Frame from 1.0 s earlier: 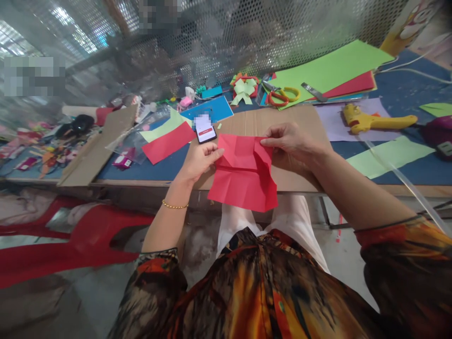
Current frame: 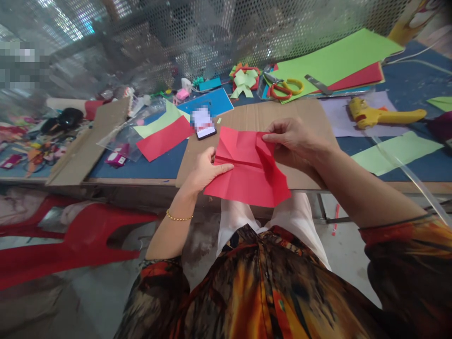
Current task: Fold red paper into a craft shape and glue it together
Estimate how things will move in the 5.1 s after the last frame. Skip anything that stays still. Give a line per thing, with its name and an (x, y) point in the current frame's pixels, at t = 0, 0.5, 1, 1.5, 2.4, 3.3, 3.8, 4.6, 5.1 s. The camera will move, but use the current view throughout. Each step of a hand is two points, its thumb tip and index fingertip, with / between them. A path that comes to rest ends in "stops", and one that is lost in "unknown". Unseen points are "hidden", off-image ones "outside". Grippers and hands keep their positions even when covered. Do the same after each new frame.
creased red paper: (245, 169) (243, 169) (248, 169) (246, 169) (247, 171) (255, 176) (256, 183) (256, 178) (256, 178)

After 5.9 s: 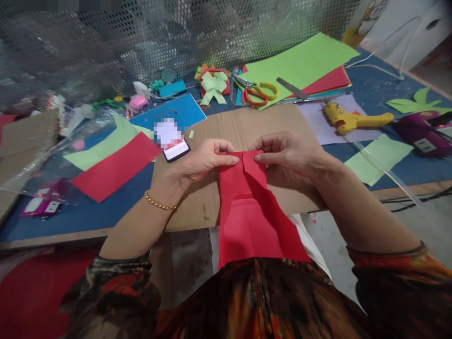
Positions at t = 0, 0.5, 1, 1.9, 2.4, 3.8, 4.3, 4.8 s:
creased red paper: (251, 209) (248, 214) (248, 219) (242, 211) (243, 215) (257, 210) stops
yellow hot glue gun: (343, 119) (343, 119) (343, 119) (343, 119) (343, 119) (343, 119) (340, 120) (411, 82)
left hand: (239, 162)/(236, 158) (242, 165)/(240, 160) (243, 168)/(243, 162) (259, 158)/(245, 163) (257, 166)/(244, 161) (257, 162)/(249, 161) (253, 161)/(247, 161) (252, 158)/(248, 161)
right hand: (249, 161)/(253, 158) (243, 158)/(256, 163) (245, 158)/(252, 166) (248, 154)/(253, 158) (249, 153)/(252, 158) (382, 101)/(365, 107) (329, 133)/(341, 122) (385, 108)/(369, 103)

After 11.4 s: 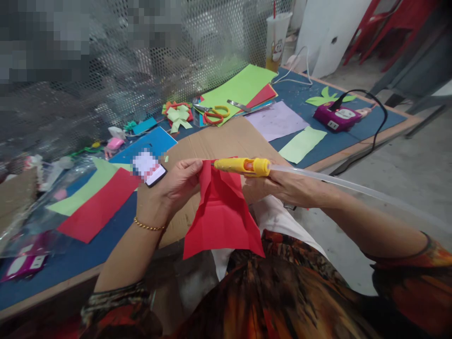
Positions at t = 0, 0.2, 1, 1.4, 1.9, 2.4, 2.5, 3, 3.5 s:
left hand: (207, 161)/(214, 166) (207, 161)/(214, 164) (206, 161)/(213, 167) (206, 161)/(212, 167) (206, 160)/(211, 167) (208, 160)/(211, 167) (210, 161)/(213, 167) (212, 174)/(215, 169) (222, 178)/(208, 178)

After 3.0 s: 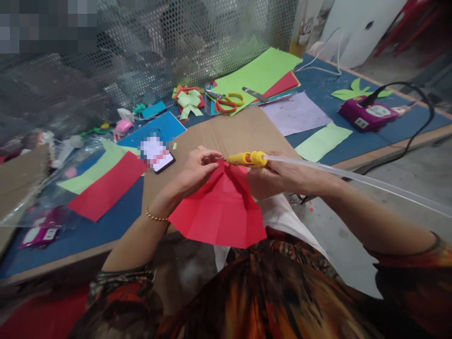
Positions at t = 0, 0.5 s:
left hand: (220, 165)/(224, 160) (230, 171)/(216, 170)
right hand: (248, 169)/(249, 177) (247, 172)/(235, 169)

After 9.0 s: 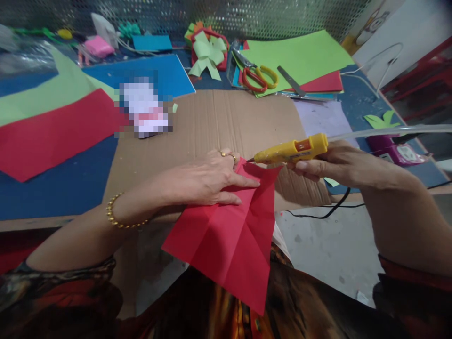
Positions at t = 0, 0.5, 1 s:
yellow hot glue gun: hidden (288, 153) (305, 146)

